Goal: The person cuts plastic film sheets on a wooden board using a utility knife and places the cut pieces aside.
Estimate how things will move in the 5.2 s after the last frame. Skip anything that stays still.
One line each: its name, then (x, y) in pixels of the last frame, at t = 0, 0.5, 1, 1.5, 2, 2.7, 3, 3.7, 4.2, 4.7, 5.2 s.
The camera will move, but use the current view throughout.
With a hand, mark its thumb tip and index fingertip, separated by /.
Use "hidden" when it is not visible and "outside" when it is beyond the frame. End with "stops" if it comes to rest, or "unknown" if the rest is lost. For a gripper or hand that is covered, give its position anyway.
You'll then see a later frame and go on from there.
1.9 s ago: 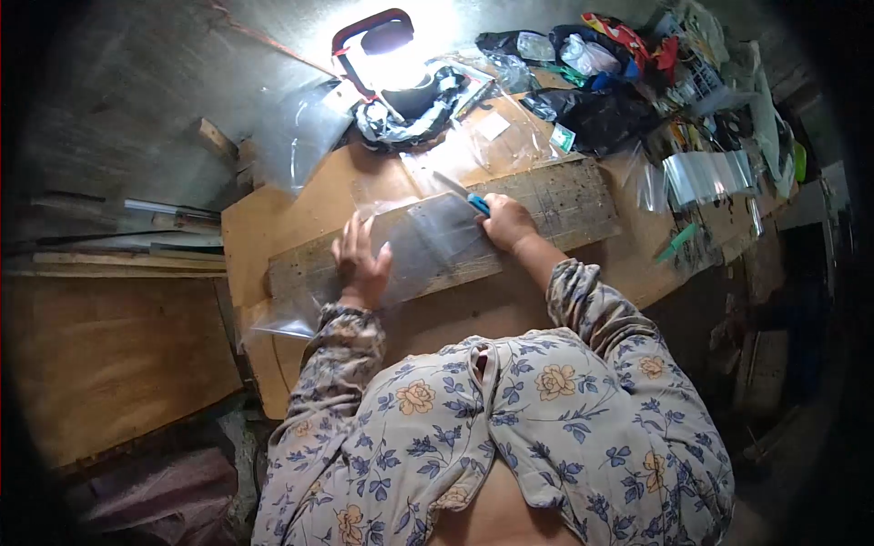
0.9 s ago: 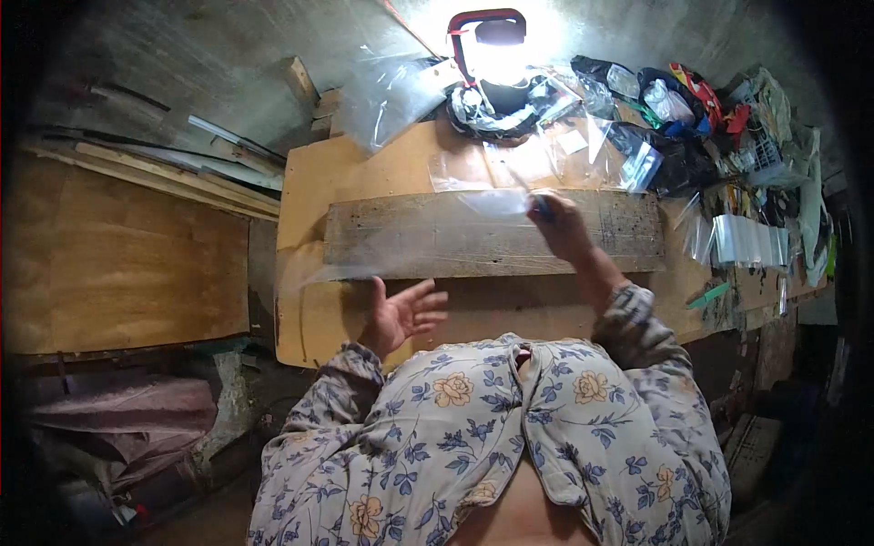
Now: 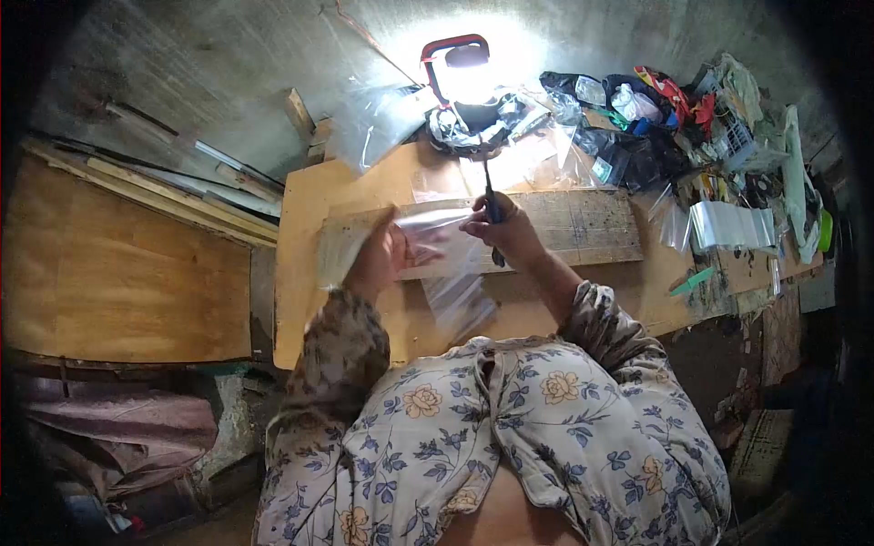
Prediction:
blue utility knife: (492, 205) (520, 216) (470, 212) (481, 180) (513, 156) (544, 178) (543, 225) (530, 221) (519, 239) (517, 224) (539, 249)
long clear plastic film strip: (437, 253) (449, 248) (449, 249) (438, 242) (446, 234) (447, 245) (455, 258) (449, 256) (441, 249) (419, 240) (422, 243)
left hand: (405, 216)/(432, 221) (466, 235)/(457, 224) (458, 228)/(452, 222) (432, 260)/(407, 240) (436, 253)/(413, 231) (422, 245)/(416, 243) (425, 250)/(421, 249) (425, 246)/(422, 246) (423, 233)/(415, 230) (472, 237)/(475, 233) (511, 255)/(517, 235)
right hand: (464, 226)/(472, 207) (486, 221)/(498, 218) (477, 227)/(478, 208) (476, 195)/(480, 184) (501, 175)/(509, 173) (529, 194)/(533, 195) (528, 237)/(529, 240) (523, 238)/(529, 234) (526, 246)/(519, 232) (527, 247)/(513, 209) (540, 266)/(547, 232)

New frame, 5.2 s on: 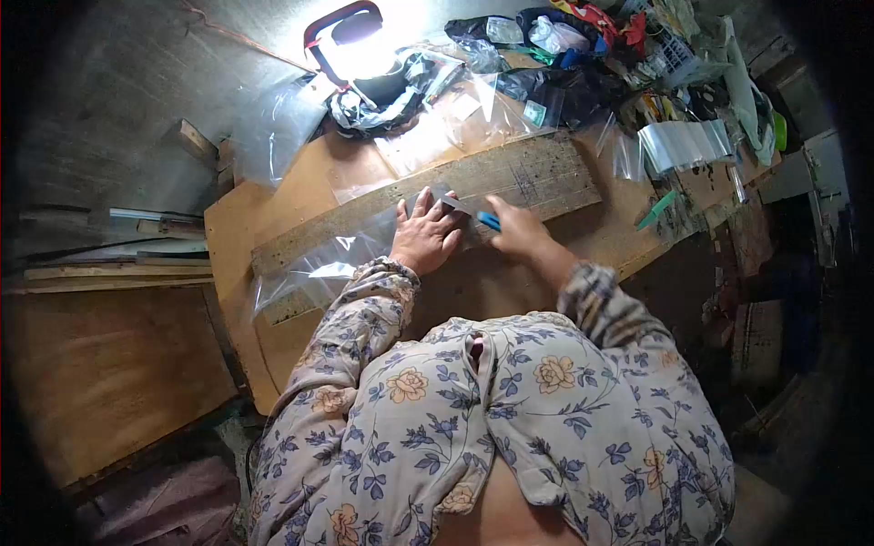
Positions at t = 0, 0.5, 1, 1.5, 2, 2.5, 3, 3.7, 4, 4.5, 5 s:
blue utility knife: (486, 218) (509, 264) (509, 261) (515, 274) (481, 240) (467, 172) (456, 152) (389, 210) (392, 213) (445, 182) (392, 188)
long clear plastic film strip: (358, 250) (359, 250) (360, 247) (359, 247) (359, 247) (352, 253) (354, 270) (337, 263) (296, 285) (307, 245) (341, 286)
clear plastic film piece: hidden hidden hidden hidden hidden (439, 224) (420, 219) (476, 113) stops
left hand: (458, 234)/(458, 210) (454, 231)/(461, 206) (454, 231)/(460, 205) (454, 232)/(457, 202) (458, 236)/(453, 197) (446, 231)/(438, 190) (340, 272)/(324, 242) (384, 249)/(379, 243) (248, 309)/(318, 266) (240, 225)/(257, 200) (278, 260)/(329, 241)
right hand: (492, 236)/(490, 197) (522, 280)/(515, 260) (519, 277)/(514, 256) (522, 290)/(517, 270) (490, 256)/(487, 237) (465, 186)/(473, 166) (455, 163)/(463, 157) (367, 231)/(367, 210) (371, 223)/(325, 213) (424, 212)/(409, 168) (360, 236)/(358, 183)

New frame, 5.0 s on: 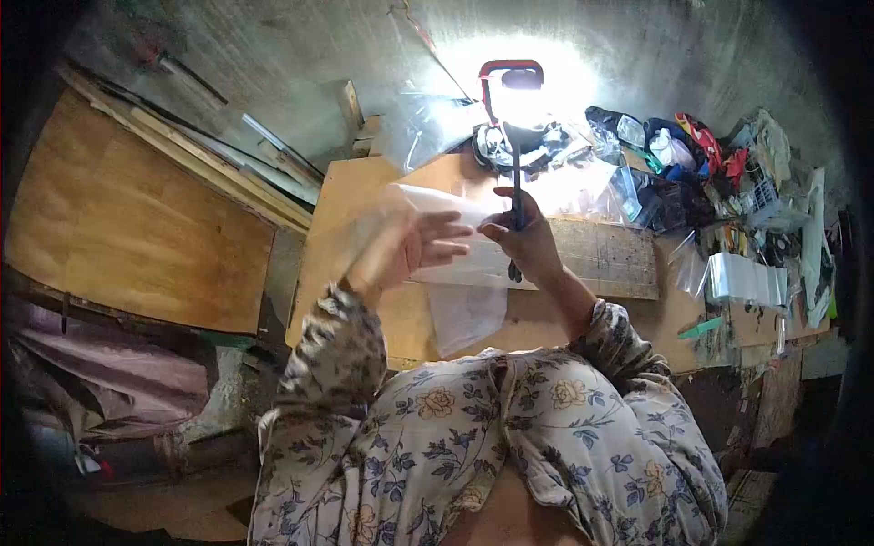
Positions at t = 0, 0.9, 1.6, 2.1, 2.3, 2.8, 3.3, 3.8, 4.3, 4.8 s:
blue utility knife: (518, 207) (534, 245) (540, 233) (546, 227) (567, 226) (580, 238) (572, 241) (552, 232) (556, 252) (561, 248)
long clear plastic film strip: (451, 257) (474, 269) (485, 261) (486, 260) (492, 259) (492, 257) (486, 256) (475, 258) (470, 253) (448, 252)
left hand: (425, 209)/(460, 220) (489, 243)/(485, 239) (505, 228)/(503, 224) (498, 237)/(499, 228) (476, 258)/(478, 251) (463, 244)/(458, 245) (459, 240)/(456, 235) (457, 239)/(451, 236) (454, 237)/(452, 228) (543, 268)/(549, 247)
right hand: (480, 229)/(493, 193) (516, 254)/(520, 249) (522, 237)/(526, 241) (528, 235)/(531, 238) (546, 231)/(549, 234) (564, 244)/(563, 248) (558, 246)/(558, 250) (551, 243)/(557, 239) (558, 268)/(553, 241) (561, 269)/(570, 230)

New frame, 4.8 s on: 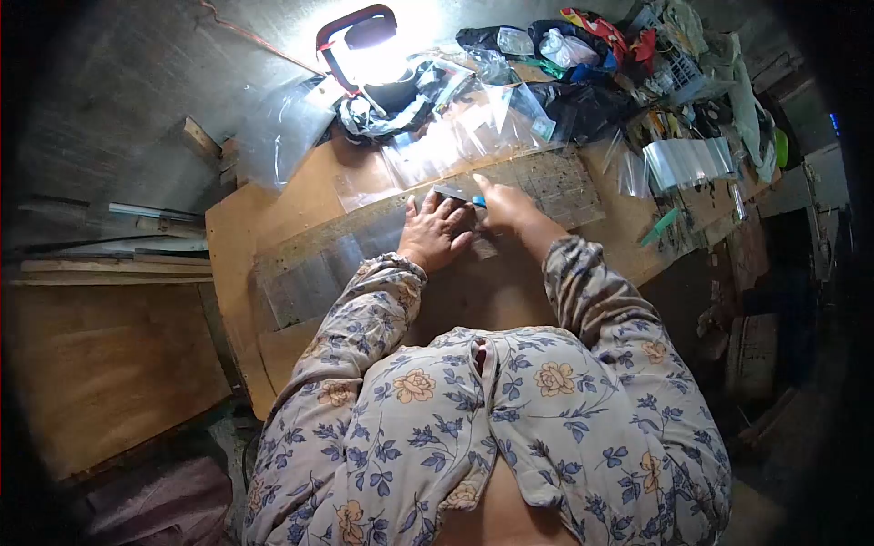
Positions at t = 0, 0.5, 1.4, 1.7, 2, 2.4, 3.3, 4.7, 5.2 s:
blue utility knife: (478, 202) (520, 271) (473, 179) (447, 193) (541, 115) (416, 225) (462, 195) (409, 203) (451, 136)
long clear plastic film strip: (358, 259) (361, 259) (352, 256) (348, 256) (359, 256) (349, 263) (377, 266) (384, 265) (397, 239)
clear plastic film piece: hidden hidden (397, 233) (400, 221) (506, 115) stops
left hand: (467, 235)/(464, 207) (464, 233)/(467, 203) (454, 224)/(450, 186) (373, 236)/(357, 204) (357, 272)/(339, 240) (347, 264)/(340, 256) (343, 218)/(377, 213) (383, 229)/(374, 225) (381, 232)/(376, 231)
right hand: (486, 225)/(482, 177) (527, 285)/(525, 268) (472, 195)/(480, 175) (446, 209)/(459, 195) (522, 118)/(541, 125) (419, 240)/(434, 223) (435, 219)/(432, 199) (397, 221)/(401, 211) (441, 157)/(451, 153)

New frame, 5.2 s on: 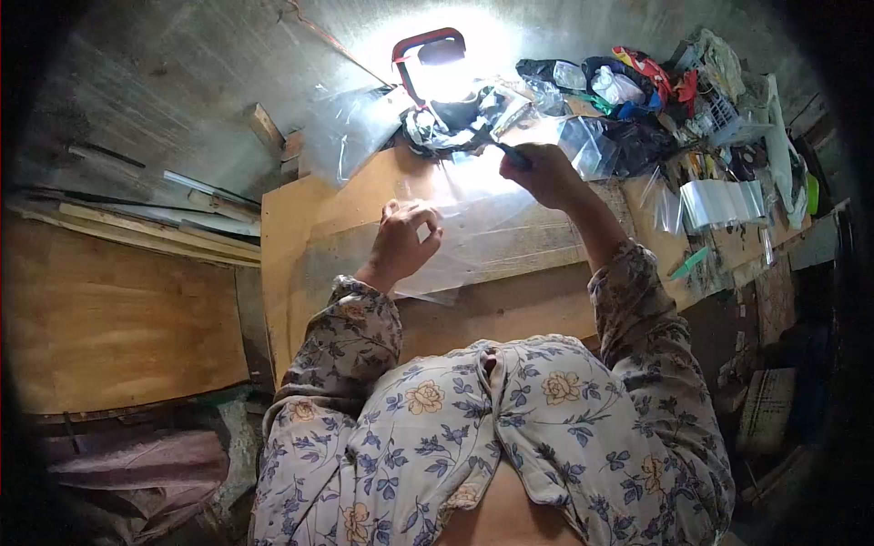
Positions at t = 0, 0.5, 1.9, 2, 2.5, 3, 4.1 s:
blue utility knife: (509, 153) (552, 181) (531, 218) (528, 218) (509, 227) (512, 220) (545, 276)
long clear plastic film strip: (451, 239) (444, 239) (442, 264) (443, 263) (440, 256) (413, 254) (419, 257)
left hand: (437, 232)/(432, 230) (428, 210)/(417, 203) (414, 249)/(413, 246) (415, 246)/(413, 246) (412, 239)/(407, 238) (473, 244)/(475, 229) (511, 251)/(519, 227)
right hand: (500, 169)/(508, 168) (533, 195)/(532, 199) (520, 232)/(524, 233) (519, 232)/(523, 232) (517, 235)/(519, 226) (524, 242)/(507, 204) (553, 292)/(552, 273)

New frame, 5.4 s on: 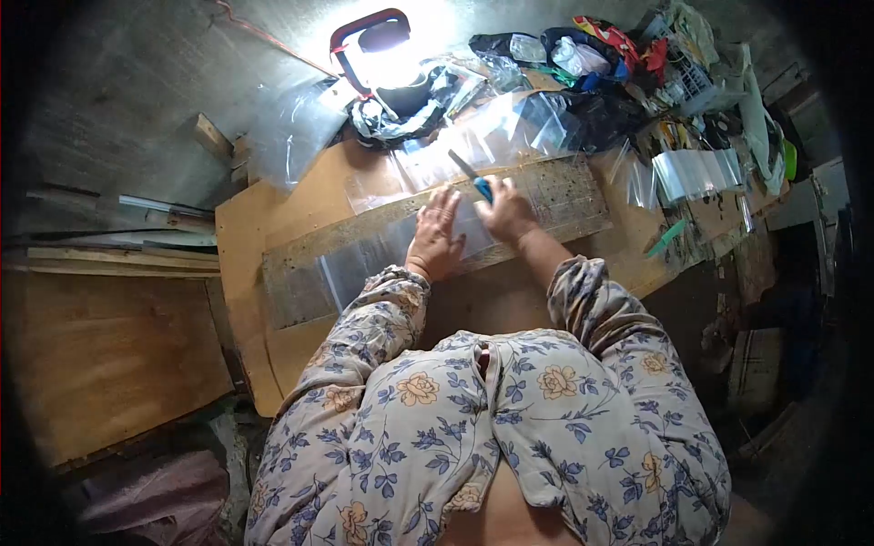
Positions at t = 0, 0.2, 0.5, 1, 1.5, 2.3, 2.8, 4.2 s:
blue utility knife: (482, 187) (452, 206) (536, 129) (430, 225) (540, 233) (428, 212) (417, 243) (415, 214)
long clear plastic film strip: (358, 263) (354, 260) (371, 261) (360, 276) (393, 263) (376, 287) (376, 292) (362, 279)
clear plastic film piece: (396, 251) (395, 239) (490, 142) (502, 132) stops
left hand: (465, 233)/(460, 195) (402, 232)/(393, 204) (352, 283)/(327, 254) (342, 281)/(340, 275) (341, 242)/(418, 292) (339, 263)/(385, 249) (336, 269)/(362, 271) (367, 254)/(357, 246)
right hand: (476, 206)/(487, 186) (446, 226)/(463, 204) (534, 139)/(542, 139) (435, 235)/(440, 226) (504, 204)/(505, 205) (413, 240)/(405, 221) (403, 268)/(390, 243) (398, 232)/(399, 228)

